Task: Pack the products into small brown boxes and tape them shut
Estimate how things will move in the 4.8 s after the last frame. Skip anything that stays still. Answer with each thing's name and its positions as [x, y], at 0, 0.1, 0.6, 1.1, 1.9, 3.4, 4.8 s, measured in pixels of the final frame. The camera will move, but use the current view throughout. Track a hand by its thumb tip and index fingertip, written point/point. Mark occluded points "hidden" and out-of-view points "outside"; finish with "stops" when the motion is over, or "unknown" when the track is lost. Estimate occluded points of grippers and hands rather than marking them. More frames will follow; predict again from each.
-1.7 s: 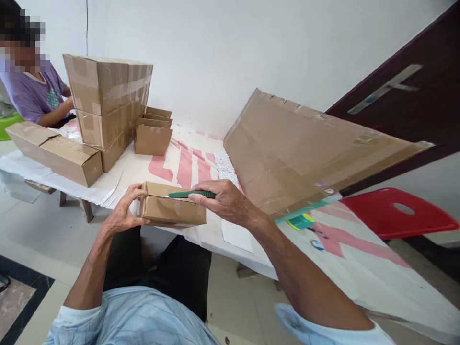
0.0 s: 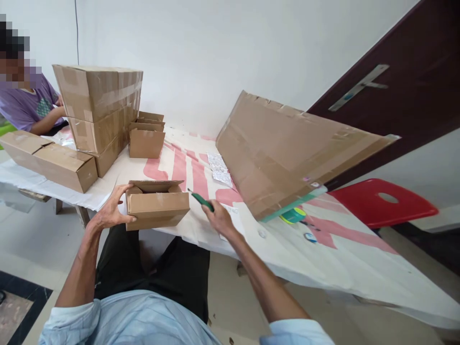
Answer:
small brown cardboard box: [157, 206] [158, 204] [156, 203] [157, 203] [157, 203] [158, 204] [156, 164]
green utility knife: [202, 200] [198, 210] [199, 212] stops
purple product packet: hidden hidden hidden [155, 205] [156, 199] [155, 151] [158, 140]
left hand: [135, 219]/[134, 186] [135, 218]/[133, 183] [137, 214]/[133, 180] [142, 214]/[136, 178] [143, 213]/[137, 178] [157, 154]/[151, 149] [137, 145]/[134, 145]
right hand: [203, 203]/[205, 206] [198, 211]/[200, 213] [170, 197]/[166, 195] [170, 224]/[171, 234] [165, 202]/[163, 197] [164, 150]/[160, 148] [172, 153]/[172, 159]

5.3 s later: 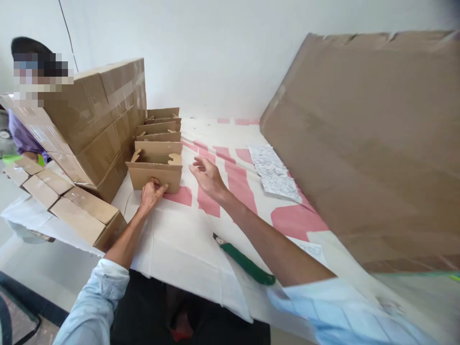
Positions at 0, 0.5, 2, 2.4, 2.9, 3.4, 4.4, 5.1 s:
green utility knife: [244, 262] [244, 262] [245, 259] [249, 269] [256, 288] stops
small brown cardboard box: [88, 218] [88, 218] [176, 291] [180, 317] [177, 324] outside outside outside
small white sticker: hidden hidden hidden [148, 257] [167, 273] [183, 290] [186, 288] [192, 292]
small white sticker: hidden hidden hidden [144, 258] [159, 273] [181, 281] [183, 285] [183, 286]
left hand: [168, 186]/[161, 185] [192, 192]/[184, 173] [150, 283]/[152, 219] [172, 309]/[151, 234] [176, 335]/[165, 252] outside/[186, 264] outside/[188, 267] outside/[187, 270]
right hand: [188, 164]/[191, 158] [237, 239]/[234, 228] [241, 261]/[238, 255] [248, 257]/[244, 247] [226, 273]/[214, 249] [194, 295]/[185, 287] [188, 282]/[189, 286] [193, 283]/[193, 292]

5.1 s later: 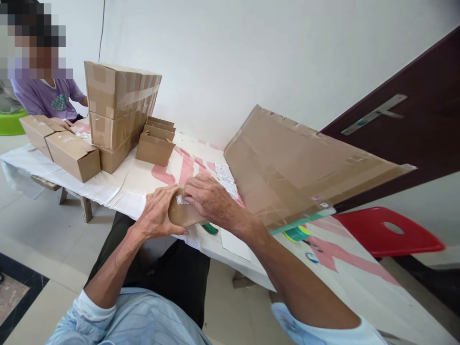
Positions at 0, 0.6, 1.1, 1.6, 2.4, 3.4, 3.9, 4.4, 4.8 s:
small brown cardboard box: [187, 208] [180, 202] [184, 200] [183, 201] [186, 204] [181, 202] [170, 198] stops
small white sticker: [184, 200] [248, 202] [231, 210] [227, 211] hidden hidden hidden hidden hidden
small white sticker: [179, 199] [158, 191] [161, 186] [161, 187] [170, 195] [195, 189] [203, 207] [198, 220] [195, 214]
left hand: [184, 234]/[184, 189] [163, 215]/[159, 181] [167, 211]/[160, 176] [167, 212]/[161, 176] [176, 228]/[170, 183] [169, 222]/[166, 183] [162, 196]/[158, 188] [200, 218]/[190, 223] [199, 213]/[189, 218]
right hand: [186, 194]/[184, 202] [246, 202]/[248, 207] [233, 215]/[229, 215] [231, 216]/[225, 214] [215, 183]/[207, 182] [199, 194]/[201, 196] [208, 215]/[208, 214] [202, 224]/[202, 226] [196, 224]/[202, 215]

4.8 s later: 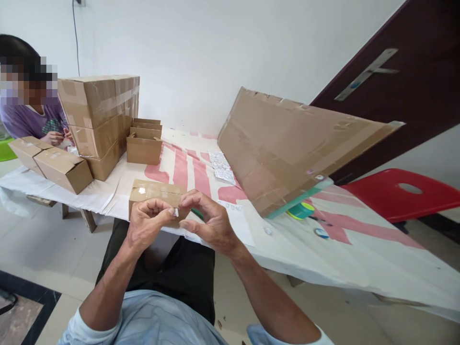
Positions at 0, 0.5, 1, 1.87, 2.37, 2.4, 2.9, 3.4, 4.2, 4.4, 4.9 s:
green utility knife: [198, 214] [198, 214] [198, 214] [198, 214] [198, 214] [198, 214] [198, 214] [198, 214] [207, 188] [181, 195] [181, 193]
small brown cardboard box: [157, 197] [157, 197] [157, 197] [156, 195] [158, 196] [157, 196] [157, 197] [156, 200] [162, 210] stops
small white sticker: [176, 212] [182, 209] [238, 194] [232, 201] [230, 204] [230, 204] [230, 206] hidden hidden hidden hidden
left hand: [178, 210]/[171, 216] [181, 211]/[180, 219] [144, 197]/[127, 171] [147, 207]/[140, 184] [149, 207]/[142, 186] [149, 207]/[142, 186] [147, 208]/[141, 187] [144, 213]/[136, 184] [140, 216]/[133, 196] [141, 218]/[136, 198] [142, 219]/[135, 203]
right hand: [177, 221]/[183, 211] [185, 210]/[183, 215] [234, 195]/[234, 200] unknown

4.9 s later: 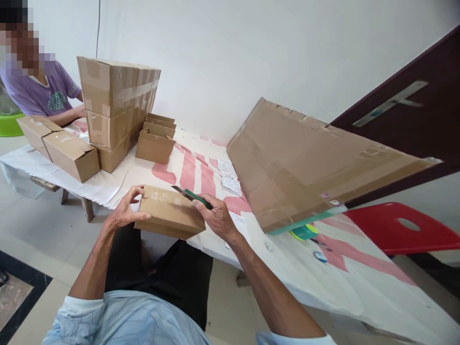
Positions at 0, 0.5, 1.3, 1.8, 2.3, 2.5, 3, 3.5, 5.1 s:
green utility knife: [193, 196] [197, 198] [189, 197] [182, 197] [210, 197] [214, 202] hidden hidden [205, 223]
small brown cardboard box: [170, 213] [170, 214] [170, 213] [173, 213] [169, 210] [168, 205] [171, 201] [171, 203] [168, 211]
blue and white snack bag: hidden hidden hidden hidden hidden hidden hidden [171, 208] [169, 193]
left hand: [150, 217]/[143, 200] [149, 214]/[143, 203] [154, 214]/[152, 197] [157, 218]/[155, 198] [150, 214]/[149, 188] [149, 213]/[149, 181] [149, 194]/[148, 175] [157, 210]/[149, 176] [150, 223]/[145, 183]
right hand: [194, 201]/[193, 205] [198, 201]/[197, 204] [192, 201]/[187, 200] [181, 198]/[183, 200] [211, 194]/[215, 198] [218, 207]/[214, 208] [185, 207]/[185, 196] [182, 226]/[183, 227] [174, 189]/[176, 197]

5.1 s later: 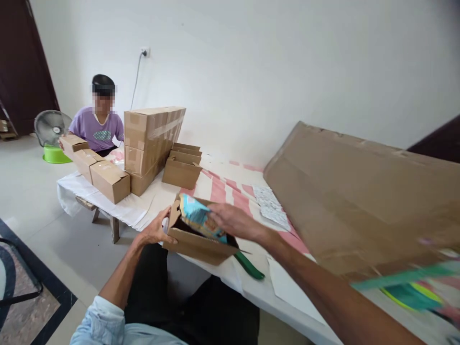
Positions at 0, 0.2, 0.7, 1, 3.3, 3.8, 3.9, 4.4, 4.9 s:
green utility knife: [248, 265] [248, 265] [248, 265] [248, 265] [248, 265] [248, 265] [248, 265] [248, 265] [238, 252]
small brown cardboard box: [199, 237] [202, 229] [208, 226] [208, 226] [203, 226] [193, 188] [190, 184] [181, 178] [201, 159]
blue and white snack bag: [201, 218] [218, 197] [225, 197] [225, 190] [186, 176] hidden hidden hidden hidden
left hand: [180, 247]/[174, 205] [176, 236]/[175, 200] [188, 201]/[184, 175] [216, 189]/[210, 167] [183, 178]/[175, 171] [193, 175]/[188, 174] [192, 191]/[192, 188] [183, 202]/[189, 197] [199, 176]/[201, 170]
right hand: [205, 215]/[208, 223] [221, 192]/[221, 201] [227, 188]/[227, 197] [237, 175]/[225, 186] [237, 208]/[236, 221] [213, 176]/[213, 183] [207, 173]/[208, 178] [228, 221]/[226, 213] [239, 247]/[237, 238]

